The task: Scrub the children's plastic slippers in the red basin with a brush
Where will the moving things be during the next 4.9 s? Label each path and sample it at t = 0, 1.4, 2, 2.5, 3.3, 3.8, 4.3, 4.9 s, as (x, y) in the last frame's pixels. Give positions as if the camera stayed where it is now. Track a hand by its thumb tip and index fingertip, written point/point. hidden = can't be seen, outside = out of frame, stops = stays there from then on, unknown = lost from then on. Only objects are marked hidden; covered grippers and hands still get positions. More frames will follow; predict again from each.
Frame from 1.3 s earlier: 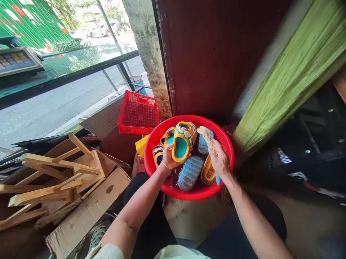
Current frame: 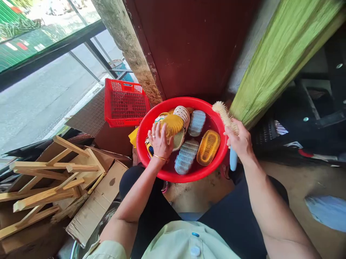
scrub brush with blue handle: (228, 132) (219, 134) (200, 135) (205, 137) (190, 129) (195, 134) (181, 134) (198, 145)
yellow cartoon slipper with teal insole: (171, 126) (178, 154) stops
light blue cartoon clog: (197, 123) (200, 126) (180, 139) (179, 132) (168, 129) (156, 126) (157, 129) (147, 124)
left hand: (176, 137)/(170, 126) (200, 128)/(199, 123) (179, 141)/(179, 132) (174, 140)/(174, 130) (172, 134)/(170, 124) (150, 124)/(160, 121) (157, 124)/(167, 121) (157, 123)/(156, 117)
right hand: (227, 127)/(228, 119) (217, 129)/(218, 120) (198, 141)/(195, 131) (202, 131)/(204, 126) (187, 130)/(190, 120) (195, 138)/(193, 126) (174, 133)/(172, 126) (198, 150)/(194, 140)

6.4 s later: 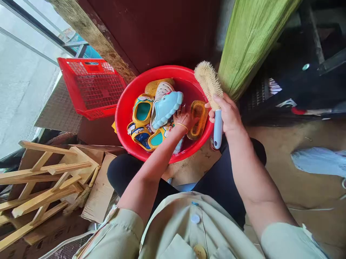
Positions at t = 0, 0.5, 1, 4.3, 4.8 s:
scrub brush with blue handle: (213, 101) (206, 106) (203, 99) (155, 127) (165, 125)
yellow slipper with navy trim: (197, 119) hidden hidden (134, 113) (144, 114)
right hand: (212, 93)/(211, 95) (203, 100)/(203, 101) (203, 96)/(202, 100) (162, 132)/(151, 123) (158, 123)/(152, 114)

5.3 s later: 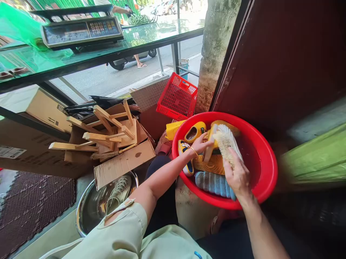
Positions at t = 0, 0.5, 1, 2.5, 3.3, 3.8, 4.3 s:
scrub brush with blue handle: (228, 155) (232, 151) (223, 162) (234, 152) (241, 152) (240, 160) (231, 164)
yellow cartoon slipper with teal insole: (195, 132) (195, 132) (195, 132) (211, 128) (217, 145) (216, 150) (211, 146)
yellow slipper with navy trim: (212, 142) (213, 145) hidden (197, 135) stops
left hand: (215, 142)/(213, 137) (215, 163)/(209, 146) unknown
right hand: (225, 161)/(228, 149) (231, 157)/(234, 146) (223, 164)/(220, 153) (230, 155)/(236, 147) (238, 159)/(237, 148) (238, 159)/(239, 149) (228, 165)/(226, 154)

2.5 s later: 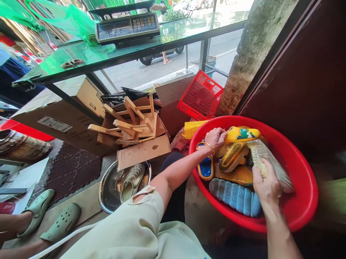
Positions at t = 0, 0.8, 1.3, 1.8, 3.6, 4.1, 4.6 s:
scrub brush with blue handle: (261, 165) (271, 168) (268, 177) (255, 179) (265, 185) (244, 181) (236, 176)
yellow cartoon slipper with teal insole: (241, 135) (243, 154) (241, 159) (235, 153) (237, 154) (229, 158) hidden
left hand: (225, 135)/(226, 136) (237, 165)/(235, 161) (231, 168)/(230, 164) (228, 167)/(235, 160) (236, 155)/(234, 157) (230, 142)/(233, 149) unknown
right hand: (255, 168)/(264, 160) (266, 175)/(267, 162) (266, 175)/(269, 164) (252, 179)/(250, 166) (263, 181)/(265, 168) (242, 180)/(239, 168) (238, 179)/(236, 164)

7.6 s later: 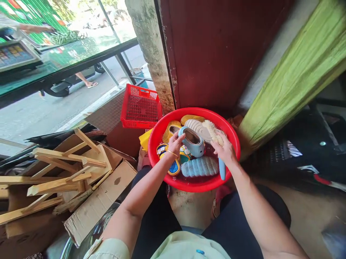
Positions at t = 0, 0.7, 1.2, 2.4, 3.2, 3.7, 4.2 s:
scrub brush with blue handle: hidden (204, 140) (209, 125) (193, 158) (198, 160) (211, 145) (203, 137)
light blue cartoon clog: (191, 142) (187, 132) (192, 134) hidden (182, 130) (184, 123) (187, 126)
left hand: (187, 134)/(185, 132) (179, 137)/(178, 127) (190, 143)/(187, 136) unknown

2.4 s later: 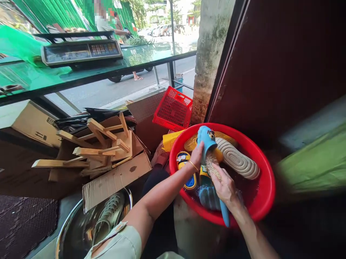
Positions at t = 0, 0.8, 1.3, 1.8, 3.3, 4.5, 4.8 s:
scrub brush with blue handle: (218, 183) (222, 188) (245, 178) (238, 166) (254, 180) (236, 183) (236, 181)
light blue cartoon clog: hidden (215, 149) (223, 145) (223, 148) (212, 161) stops
cream perforated clog: (237, 158) (237, 158) (237, 158) (237, 158) (245, 172) (227, 175) (227, 171)
right hand: (214, 173)/(211, 164) (218, 174)/(215, 165) (247, 170)/(249, 162) (240, 160)/(241, 155) (255, 171)/(254, 170) (232, 177)/(241, 169) (232, 177)/(242, 169)

